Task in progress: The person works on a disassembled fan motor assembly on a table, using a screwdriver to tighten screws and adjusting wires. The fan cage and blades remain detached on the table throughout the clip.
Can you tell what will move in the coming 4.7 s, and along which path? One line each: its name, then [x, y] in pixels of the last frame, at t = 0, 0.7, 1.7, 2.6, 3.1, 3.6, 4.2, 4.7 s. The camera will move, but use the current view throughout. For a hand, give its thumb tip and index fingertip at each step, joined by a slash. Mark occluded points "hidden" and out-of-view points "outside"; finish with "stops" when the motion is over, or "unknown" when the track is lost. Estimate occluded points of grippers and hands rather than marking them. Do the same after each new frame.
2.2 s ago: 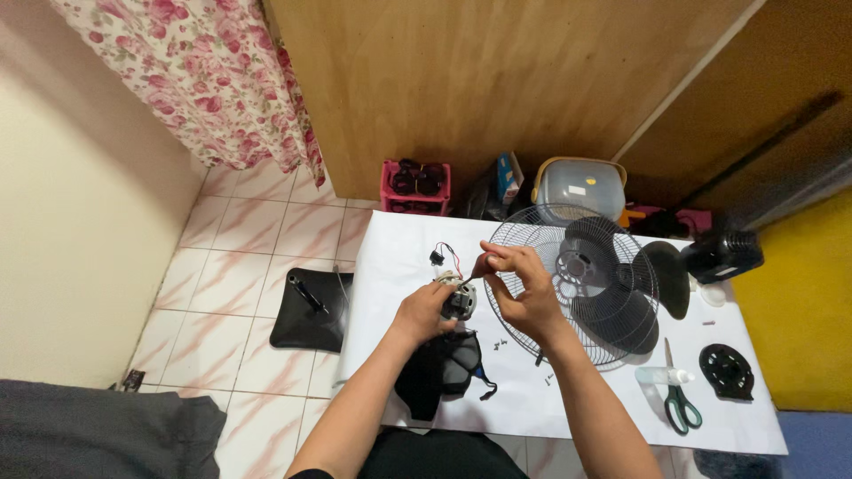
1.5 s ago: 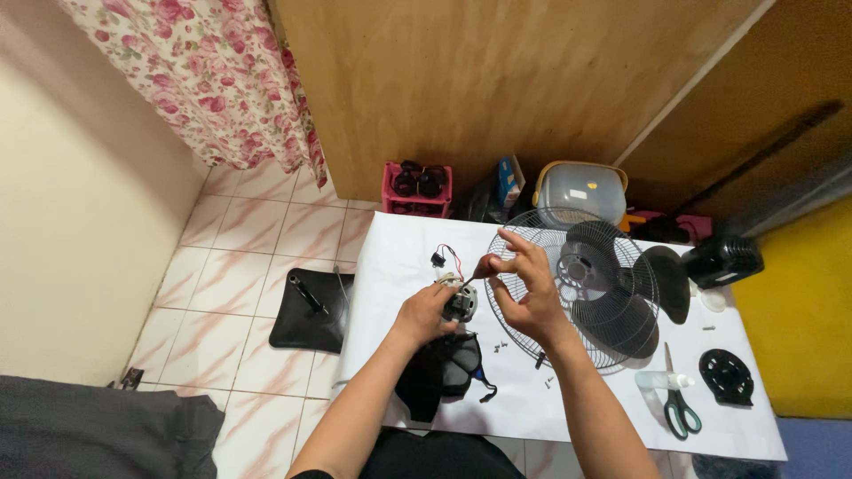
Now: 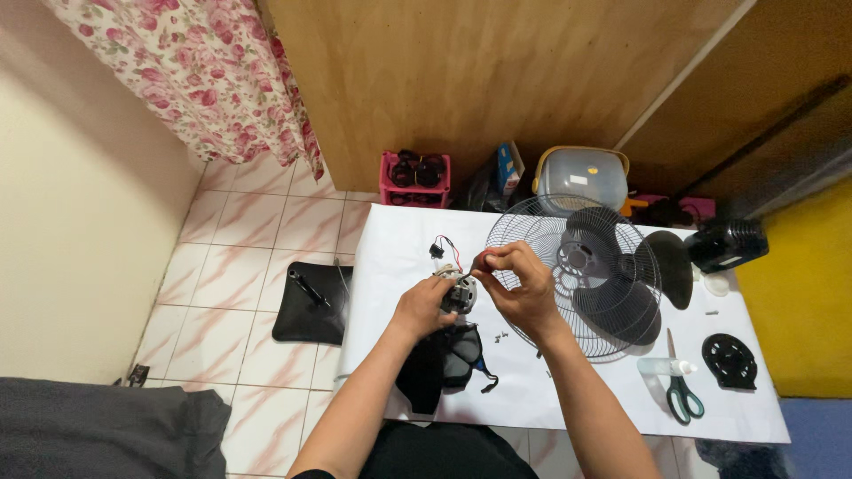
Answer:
red-handled screwdriver: [478, 266] [480, 261] [492, 321] [490, 338] stops
small metal screw: [548, 372] [548, 372] [548, 372] [548, 372] [547, 371] [504, 319] [493, 304] [511, 349]
left hand: [453, 315]/[453, 281] [453, 315]/[453, 283] [455, 321]/[454, 286] [464, 316]/[458, 281] stops
right hand: [473, 273]/[491, 264] [472, 265]/[492, 261] [491, 344]/[505, 349] [544, 374]/[547, 377] [539, 376]/[543, 381] [502, 321]/[506, 321] [491, 308]/[500, 301] [510, 351]/[517, 344]

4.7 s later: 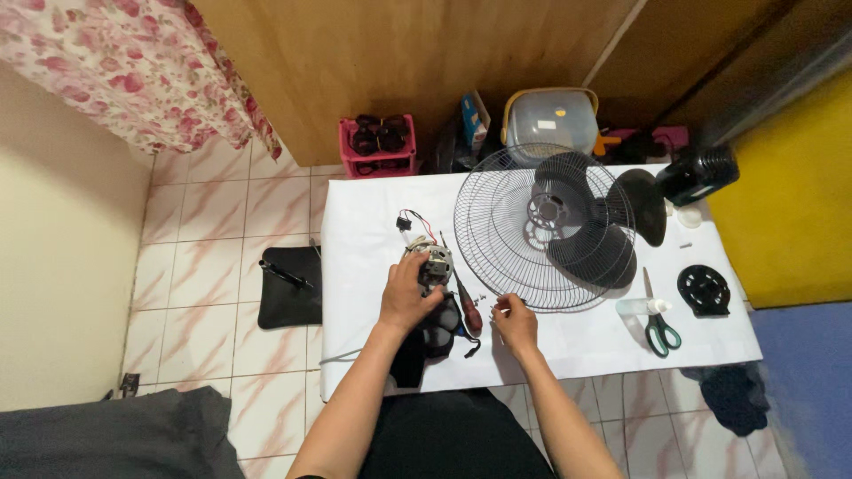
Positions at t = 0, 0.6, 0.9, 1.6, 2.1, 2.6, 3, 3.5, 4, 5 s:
small metal screw: [532, 320] [532, 320] [534, 320] [474, 283] [436, 264] [428, 268] hidden hidden hidden hidden
left hand: [439, 290]/[424, 254] [439, 285]/[423, 252] [439, 286]/[424, 253] [441, 292]/[425, 255] [428, 285]/[429, 260] [427, 280]/[424, 268] [423, 274]/[418, 270] [412, 283]/[413, 273] [415, 279]/[415, 272] [412, 279]/[407, 272]
right hand: [493, 311]/[499, 302] [540, 323]/[544, 319] [529, 321]/[536, 317] [476, 286]/[476, 282] [439, 267]/[438, 263] [436, 270]/[436, 266] [438, 269]/[438, 261] [441, 269]/[442, 261] [449, 274]/[449, 265] [450, 282]/[441, 268]

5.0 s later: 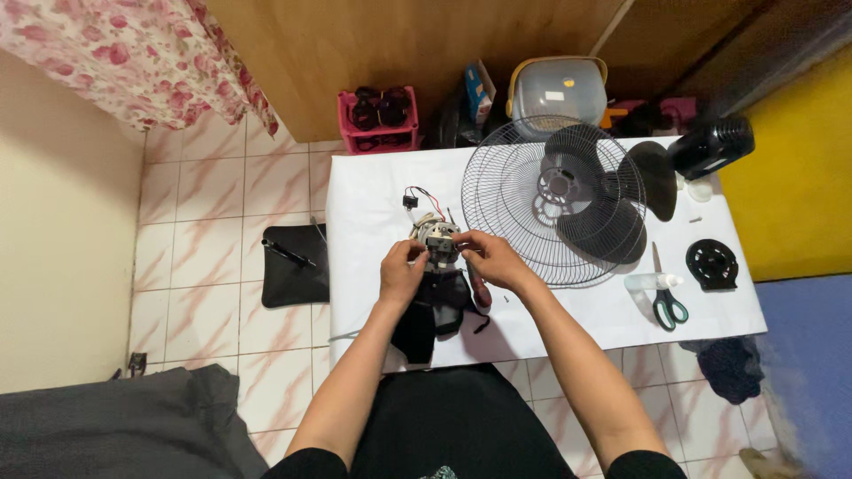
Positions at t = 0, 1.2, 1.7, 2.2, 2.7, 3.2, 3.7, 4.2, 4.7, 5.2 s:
red-handled screwdriver: [477, 282] [477, 282] [477, 282] [477, 282] [477, 282] [477, 282] [477, 282] [483, 271] [529, 246] [510, 244]
left hand: [426, 253]/[421, 246] [426, 253]/[422, 249] [425, 253]/[423, 247] [425, 248]/[419, 246] [453, 251]/[452, 239] [450, 253]/[446, 239] [448, 253]/[443, 235] [448, 255]/[442, 235] [447, 256]/[435, 232] [449, 255]/[433, 233]
right hand: [465, 255]/[456, 241] [464, 257]/[455, 244] [463, 257]/[455, 245] [462, 258]/[455, 246] [458, 242]/[451, 239] [482, 250]/[482, 253] [500, 287]/[503, 280] [483, 289]/[499, 283] [545, 226]/[559, 207] [517, 224]/[530, 206]

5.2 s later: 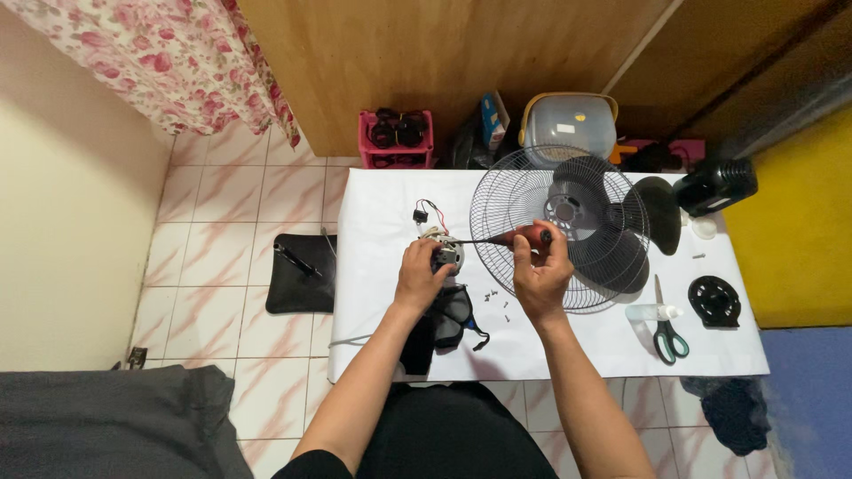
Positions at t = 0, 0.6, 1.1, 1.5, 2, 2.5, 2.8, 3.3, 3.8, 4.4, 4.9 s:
red-handled screwdriver: [509, 238] [482, 238] [460, 236] [462, 238] [464, 229] [469, 237] [470, 233] [471, 223] [476, 218] [478, 219] [481, 212]
right hand: [518, 238]/[531, 223] [478, 248]/[499, 220] [458, 243]/[469, 222] [458, 243]/[465, 220] [479, 237]/[477, 211] [470, 234]/[480, 221] [468, 234]/[482, 214] [473, 231]/[485, 205] [473, 231]/[496, 199] [460, 232]/[468, 215] [458, 228]/[463, 216]

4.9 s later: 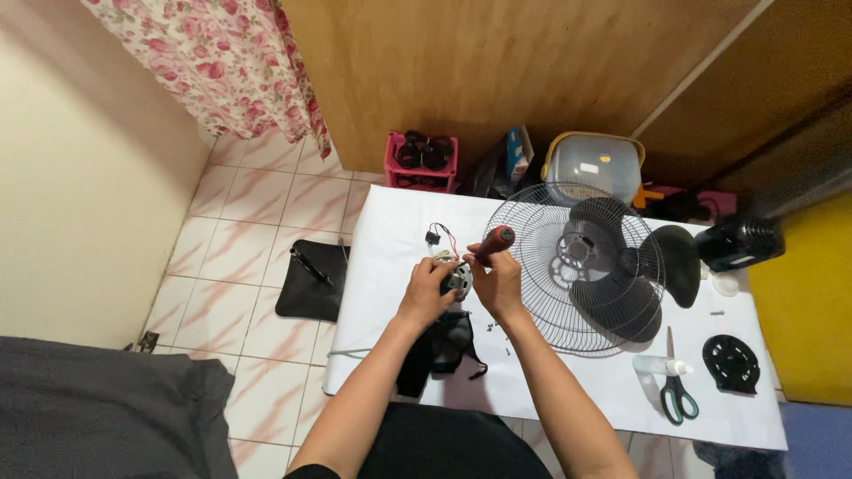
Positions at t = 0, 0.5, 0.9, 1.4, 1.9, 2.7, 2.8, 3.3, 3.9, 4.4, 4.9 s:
red-handled screwdriver: [489, 246] [518, 232] [465, 232] [456, 233] stops
left hand: [457, 295]/[457, 263] [459, 296]/[453, 263] [457, 295]/[445, 265] [456, 295]/[443, 268] stops
right hand: [467, 257]/[472, 246] [487, 242]/[483, 237] [459, 268]/[472, 278] stops

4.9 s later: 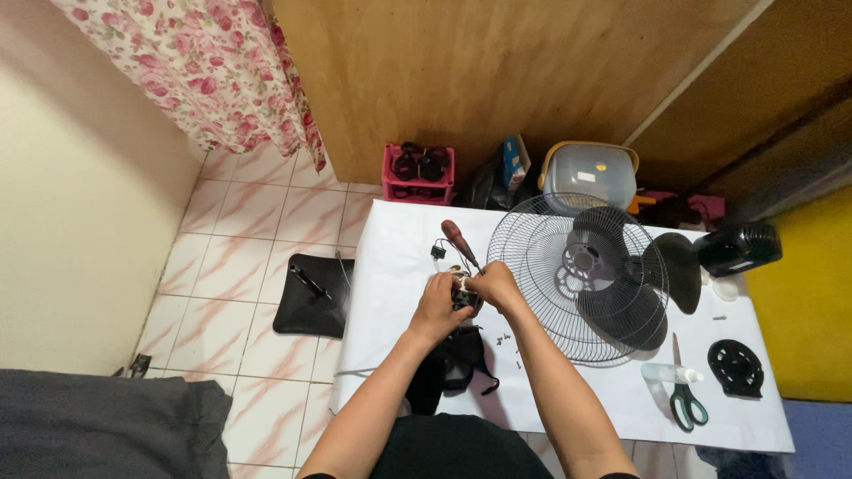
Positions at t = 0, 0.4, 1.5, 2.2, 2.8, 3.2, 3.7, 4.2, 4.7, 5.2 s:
red-handled screwdriver: [463, 246] [466, 247] [469, 244] [473, 242] [503, 290] [504, 285] [546, 291] [535, 289] [504, 298] [500, 308]
left hand: [469, 310]/[455, 286] [470, 310]/[455, 287] [471, 311]/[456, 287] [471, 310]/[456, 287] [470, 309]/[464, 285] [468, 311]/[465, 283] [466, 313]/[463, 283] [467, 313]/[462, 282] [468, 311]/[462, 282] [472, 313]/[475, 302]
right hand: [467, 283]/[478, 289] [469, 279]/[480, 287] [470, 285]/[476, 288] [471, 284]/[478, 287] [505, 318]/[508, 325] [504, 310]/[505, 316] [513, 298]/[514, 293] [503, 295]/[505, 291] [484, 302]/[492, 295] [474, 315]/[500, 289]

